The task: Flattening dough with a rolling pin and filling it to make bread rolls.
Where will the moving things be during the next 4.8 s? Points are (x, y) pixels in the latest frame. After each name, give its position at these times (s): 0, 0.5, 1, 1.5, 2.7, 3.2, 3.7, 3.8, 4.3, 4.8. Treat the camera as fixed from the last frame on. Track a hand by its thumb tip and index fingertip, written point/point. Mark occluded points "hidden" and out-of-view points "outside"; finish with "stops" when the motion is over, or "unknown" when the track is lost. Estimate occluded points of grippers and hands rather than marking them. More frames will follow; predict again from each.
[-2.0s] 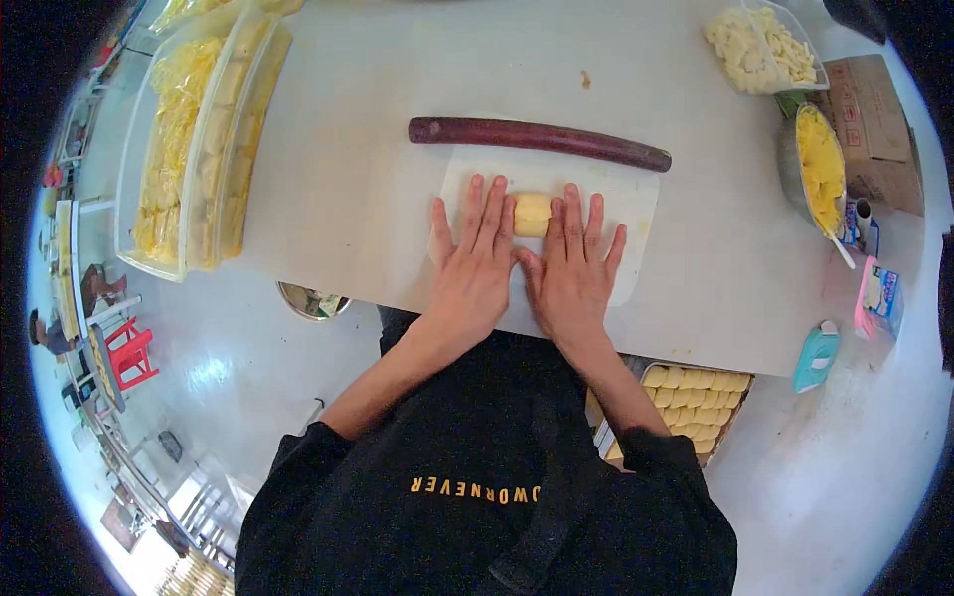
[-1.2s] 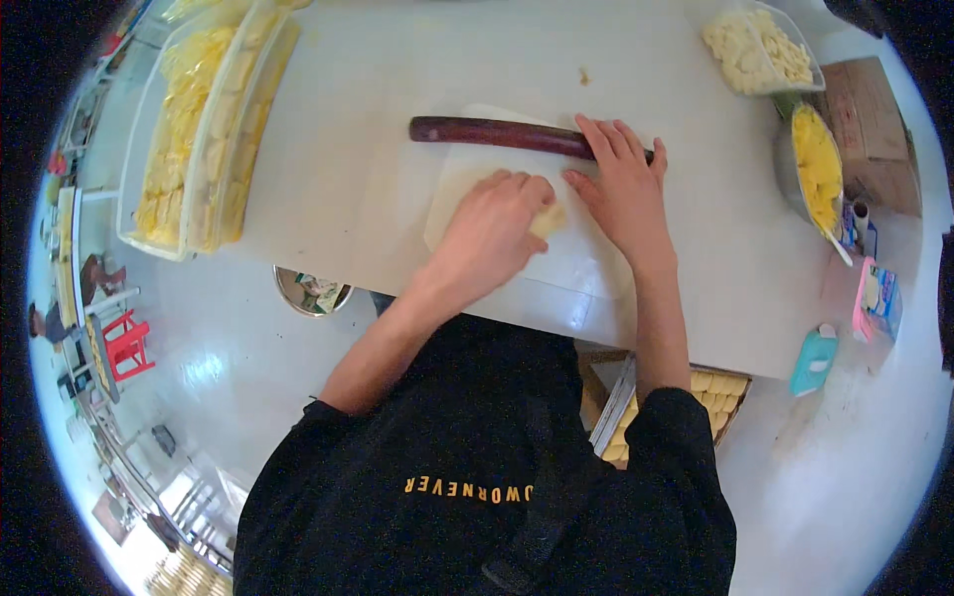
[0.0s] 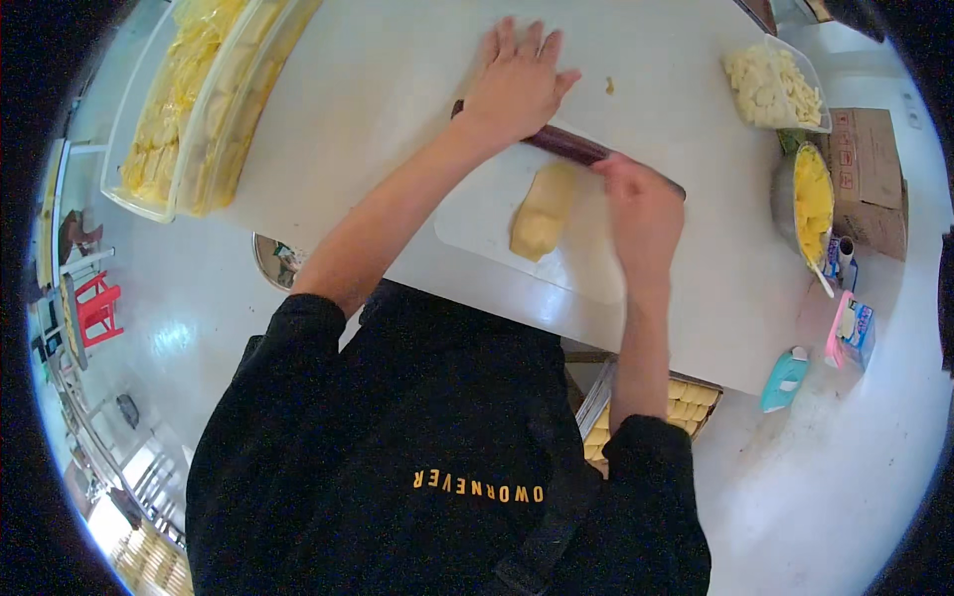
dark wooden rolling pin: (574, 146) (586, 120) (586, 120) (586, 120) (538, 192) (559, 156) (571, 103) stops
yellow dough piece: (543, 212) (532, 228) (542, 251) (540, 225) (536, 231) (536, 231) (550, 196) (547, 199) (544, 199) (497, 176)
left hand: (553, 82)/(550, 47) (539, 248)/(535, 185) (543, 267)/(556, 235) (540, 204)/(533, 162) (529, 151)/(509, 97) (521, 176)/(533, 152) (541, 187)/(537, 154) (526, 210)/(530, 165) (507, 226)/(510, 173) (472, 178)/(469, 156)
right hand: (609, 176)/(603, 174) (570, 209)/(570, 200) (608, 254)/(593, 245) (595, 189)/(577, 157) (618, 200)/(628, 171) (584, 213)/(587, 194) (570, 184)/(582, 159) (547, 213)/(576, 176) (532, 231)/(578, 181) (495, 211)/(532, 159)

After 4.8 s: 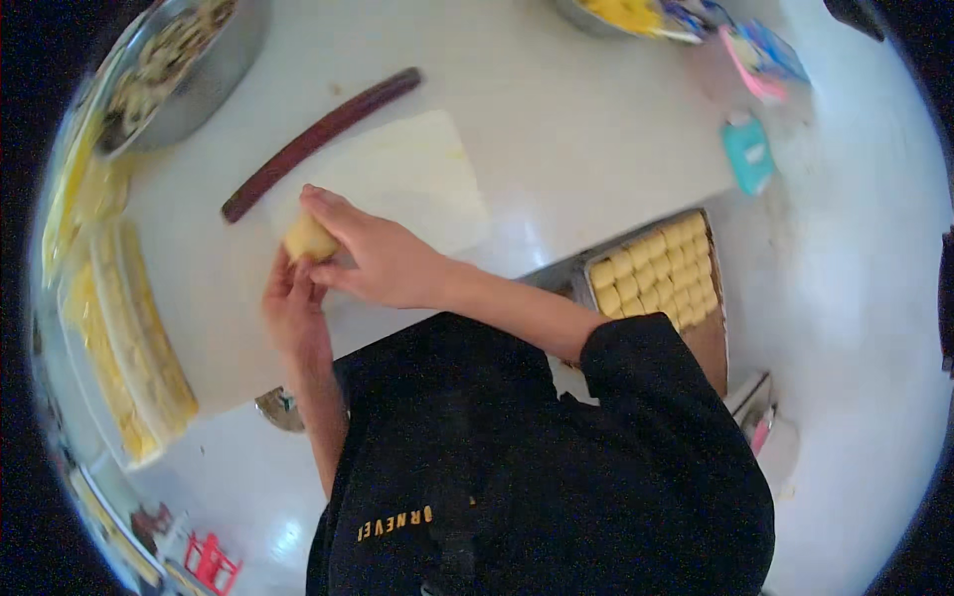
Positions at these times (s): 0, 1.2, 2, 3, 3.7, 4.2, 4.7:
yellow dough piece: (309, 238) (652, 429) (644, 433) (644, 433) hidden hidden hidden
left hand: (302, 255)/(295, 239) (381, 270)/(392, 245) (374, 260)/(380, 236) (376, 263)/(387, 240) (389, 298)/(401, 272) (227, 440)/(202, 432) (153, 359)/(146, 337)
right hand: (323, 265)/(311, 206) (653, 431)/(662, 421) (651, 445)/(654, 438) (657, 444)/(658, 438) (702, 292)/(697, 281) (496, 223)/(475, 208) (504, 220)/(485, 205)

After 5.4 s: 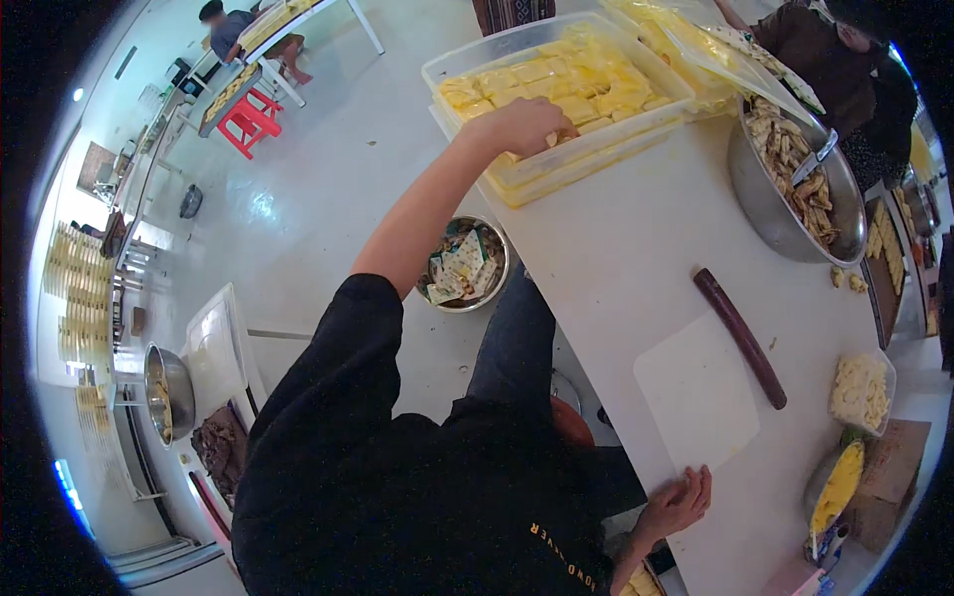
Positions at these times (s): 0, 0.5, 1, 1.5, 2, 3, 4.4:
dark wooden rolling pin: (744, 337) (744, 337) (744, 337) (744, 337) (744, 337) (744, 337) (714, 354)
yellow dough piece: (555, 139) (580, 146) (681, 419) stops
left hand: (550, 145)/(572, 134) (589, 159)/(578, 148) (684, 413)/(686, 402) (656, 295)/(670, 281) (493, 131)/(497, 102) (683, 424)/(682, 417) (702, 354)/(718, 337)
right hand: (685, 486)/(694, 471) (691, 470)/(698, 457) (689, 424)/(692, 416) (672, 386)/(712, 368) (693, 460)/(721, 442) (679, 421)/(706, 401) (761, 419)/(801, 422)

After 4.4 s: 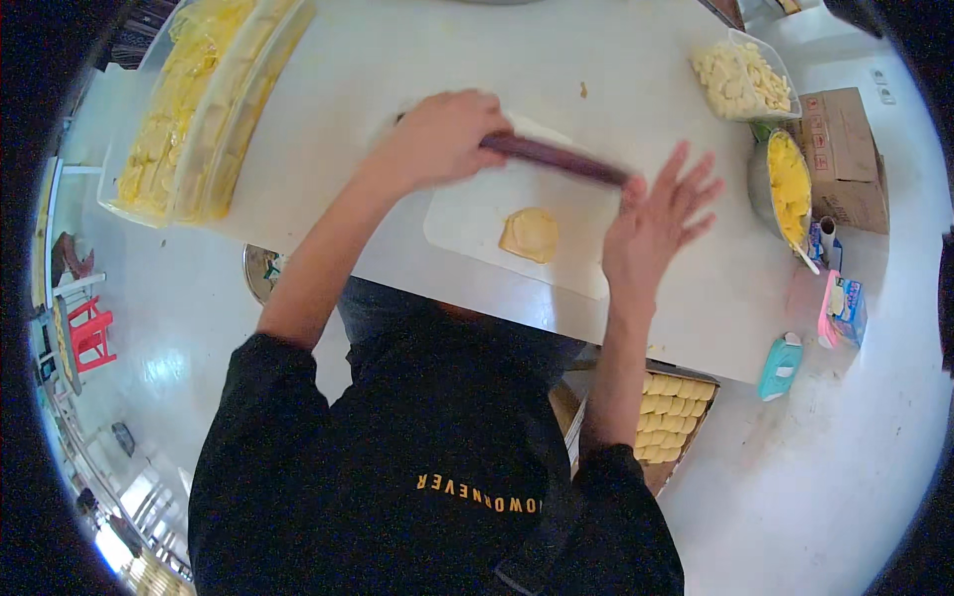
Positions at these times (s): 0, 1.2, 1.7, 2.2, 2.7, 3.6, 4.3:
dark wooden rolling pin: (525, 148) (524, 191) (503, 266) (518, 160) (525, 147) stops
white spreading knife: (803, 255) (803, 255) (803, 255) (803, 255) (812, 235) (591, 252) (798, 240)
left hand: (500, 162)/(505, 132) (523, 134)/(504, 92) (465, 279)/(463, 231) (518, 173)/(525, 135) (470, 136)/(477, 98) (385, 234)/(392, 205) (385, 239)/(395, 211)
right hand: (625, 179)/(684, 152) (623, 152)/(636, 126) (581, 298)/(586, 265) (721, 214)/(736, 215) (813, 235)/(818, 236) (607, 270)/(612, 264) (801, 238)/(807, 237)

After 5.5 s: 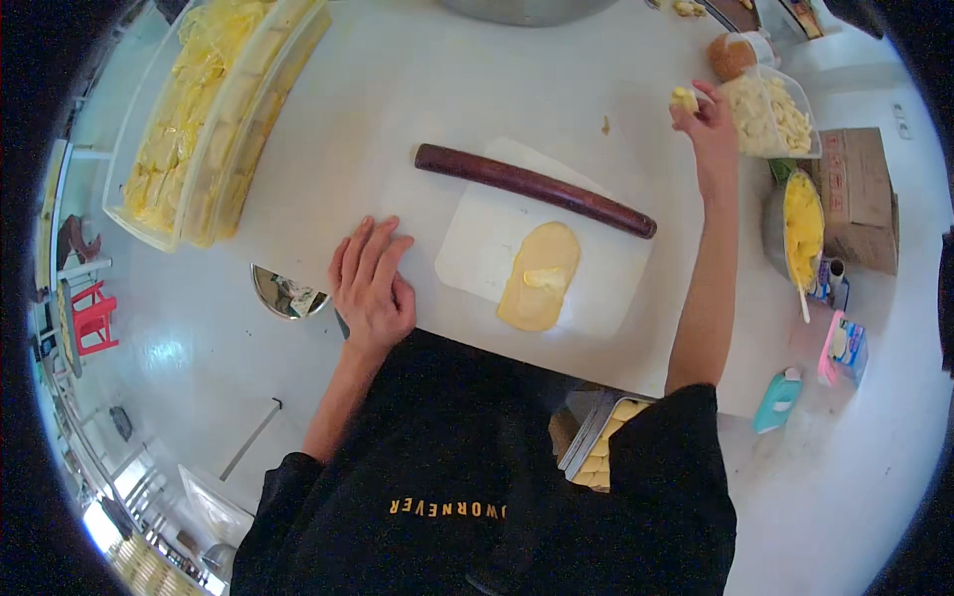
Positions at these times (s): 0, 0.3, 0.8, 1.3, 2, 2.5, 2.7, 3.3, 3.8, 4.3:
dark wooden rolling pin: (540, 186) (540, 186) (540, 186) (540, 186) (540, 186) (540, 186) (540, 186) (543, 171) (516, 247) (538, 187)
yellow dough piece: (538, 277) (538, 277) (542, 263) (543, 256) (550, 277) (540, 275) (537, 268) (529, 247) (522, 267) (522, 254)
handful of pale filling pieces: (684, 101) (624, 282) (539, 272) (541, 262) hidden hidden hidden hidden hidden hidden
left hand: (391, 275)/(405, 241) (424, 275)/(441, 255) (505, 326)/(513, 307) (511, 264)/(509, 247) (519, 289)/(553, 262) (529, 290)/(540, 237) (619, 277)/(636, 223) (532, 259)/(516, 241) (516, 219)/(508, 174) (529, 231)/(534, 162)
right hand: (672, 106)/(691, 82) (604, 293)/(660, 237) (533, 327)/(536, 319) (573, 256)/(580, 245) (576, 297)/(575, 259) (547, 301)/(571, 272) (662, 271)/(670, 242) (589, 221)/(600, 184) (578, 243)/(589, 214) (551, 219)/(558, 223)

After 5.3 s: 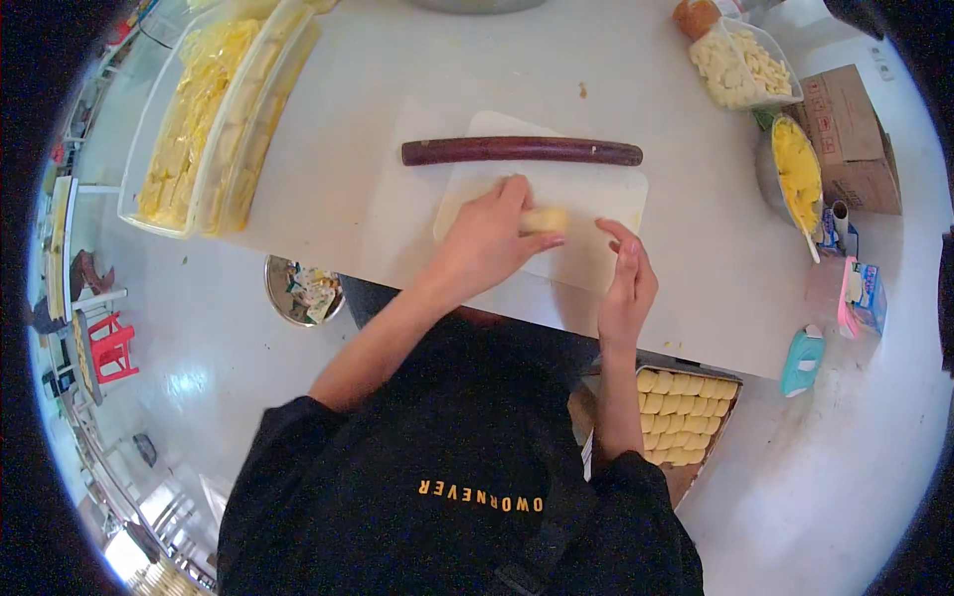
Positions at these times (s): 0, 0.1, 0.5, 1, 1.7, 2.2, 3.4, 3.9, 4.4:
dark wooden rolling pin: (523, 148) (523, 148) (525, 148) (524, 203) (536, 105) stops
yellow dough piece: (543, 221) (530, 220) (534, 229) (534, 229) (541, 215) (546, 199) (658, 457) (582, 516) (579, 516)
left hand: (538, 243)/(527, 221) (518, 228)/(502, 205) (490, 161)/(482, 115) (502, 187)/(493, 150) (533, 262)/(539, 246) (522, 227)/(520, 184) (592, 277)/(612, 251) (566, 263)/(592, 241) (562, 261)/(589, 241)
right hand: (626, 246)/(601, 230) (629, 232)/(599, 208) (558, 198)/(580, 144) (591, 171)/(610, 139) (555, 258)/(556, 244) (543, 222)/(566, 178) (646, 459)/(659, 448) (578, 516)/(589, 512) (589, 514)/(596, 511)

